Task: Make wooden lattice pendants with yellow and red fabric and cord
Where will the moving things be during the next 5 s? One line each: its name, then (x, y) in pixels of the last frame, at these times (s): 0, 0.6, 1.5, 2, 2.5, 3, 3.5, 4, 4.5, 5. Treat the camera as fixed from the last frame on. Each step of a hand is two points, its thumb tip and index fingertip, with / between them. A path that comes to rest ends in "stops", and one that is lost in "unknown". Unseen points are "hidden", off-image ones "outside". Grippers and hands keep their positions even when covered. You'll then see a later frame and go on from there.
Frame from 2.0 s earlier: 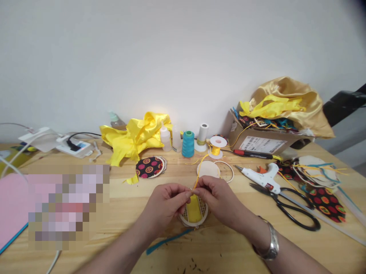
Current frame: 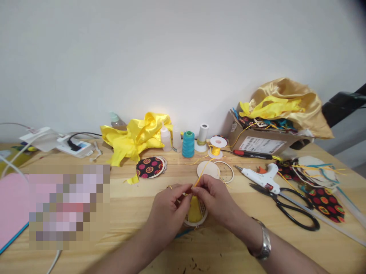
left hand: (191, 195)/(197, 188) (190, 193)/(197, 196) (195, 194)/(194, 200) (194, 191)/(192, 199) (190, 186)/(190, 191) (191, 189)/(190, 190) (191, 186)/(192, 194) (193, 190)/(193, 197) stops
right hand: (195, 188)/(197, 194) (194, 190)/(195, 193) (191, 192)/(197, 194) (193, 193)/(192, 192) (194, 188)/(194, 193) (193, 204)/(188, 201) (192, 183)/(193, 190) (189, 191)/(190, 191) (191, 190)/(189, 194) (197, 187)/(198, 195)

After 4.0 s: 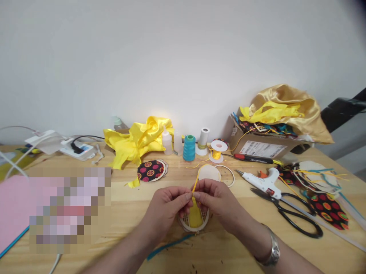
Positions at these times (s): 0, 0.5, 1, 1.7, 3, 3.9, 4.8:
right hand: (191, 195)/(191, 195) (192, 195)/(191, 199) (198, 191)/(199, 199) (198, 191)/(201, 198) (196, 193)/(198, 201) (197, 193)/(200, 201) (193, 192)/(193, 201)

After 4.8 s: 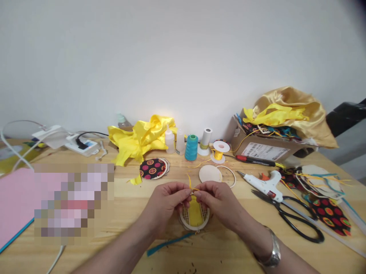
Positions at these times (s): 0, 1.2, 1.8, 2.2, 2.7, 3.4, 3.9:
left hand: (194, 191)/(192, 196) (192, 188)/(192, 191) (191, 187)/(190, 194) (192, 188)/(191, 193) (194, 190)/(191, 193) (195, 192)/(195, 200) (197, 197)/(197, 205)
right hand: (194, 191)/(194, 200) (195, 195)/(192, 199) (199, 187)/(196, 191) (195, 198)/(191, 202) (194, 209)/(189, 207) (192, 195)/(193, 190) (195, 185)/(195, 195)

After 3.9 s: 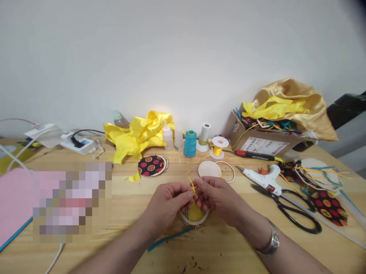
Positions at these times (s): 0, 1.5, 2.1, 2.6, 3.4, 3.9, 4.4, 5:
yellow cord piece: (193, 188) (196, 186) (195, 186) (195, 185) (196, 187) (200, 203) (198, 199) (198, 196)
left hand: (196, 193)/(196, 201) (196, 192)/(195, 198) (196, 191)/(193, 200) (197, 188)/(194, 196) (184, 184)/(192, 172) (193, 208)/(209, 193) (191, 200)/(208, 195) (192, 199)/(202, 199)
right hand: (194, 181)/(194, 191) (192, 188)/(196, 193) (196, 191)/(193, 197) (198, 188)/(197, 194) (195, 193)/(202, 201) (200, 202)/(204, 208) (199, 199)/(203, 207) (196, 197)/(203, 205)

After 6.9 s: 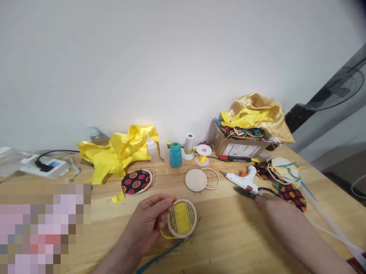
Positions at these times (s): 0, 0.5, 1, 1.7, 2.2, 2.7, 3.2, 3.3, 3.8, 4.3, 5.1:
yellow cord piece: (173, 200) (174, 198) (174, 201) (172, 197) (171, 195) (173, 197) (173, 199) (173, 199) (174, 199) (174, 198) (162, 189)
black scissors: (254, 194) (260, 197) (263, 208) (210, 202) (211, 202) (193, 215) (191, 214) (191, 214) (192, 214) (194, 215) hidden
left hand: (176, 199)/(174, 204) (176, 197)/(175, 201) (175, 198)/(175, 203) (173, 196)/(173, 200) (172, 195)/(173, 196) (176, 196)/(176, 198) (177, 200)/(179, 204) (177, 200)/(179, 204) (178, 200)/(179, 200) (179, 200)/(180, 201) (162, 188)/(162, 191)
right hand: (266, 207)/(260, 214) (283, 212)/(267, 199) (272, 207)/(269, 210) (222, 211)/(222, 216) (213, 218)/(217, 199) (196, 244)/(191, 211) (192, 233)/(191, 226) (191, 233)/(191, 227) (193, 228)/(193, 231) (196, 228)/(194, 236) unknown

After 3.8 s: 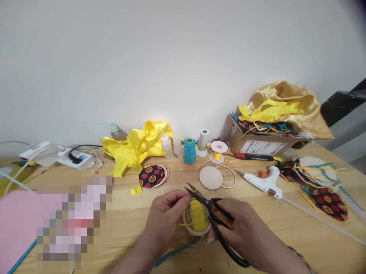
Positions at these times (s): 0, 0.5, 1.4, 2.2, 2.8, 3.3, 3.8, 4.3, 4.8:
yellow cord piece: (190, 195) (190, 195) (178, 185) (176, 211) (176, 216) (186, 247) (193, 260) (182, 214) (181, 221)
black scissors: (214, 213) (215, 215) hidden (273, 223) stops
wooden lattice pendant with yellow fabric and teal cord: (197, 216) (197, 216) (197, 216) (197, 216) (198, 215) (201, 219) (195, 224) stops
left hand: (195, 196)/(195, 197) (195, 196)/(196, 198) (178, 183)/(178, 186) (179, 211)/(181, 209) (180, 218)/(182, 215) (187, 246)/(190, 248) (194, 254)/(194, 262) (186, 213)/(187, 215) (185, 220)/(185, 223)

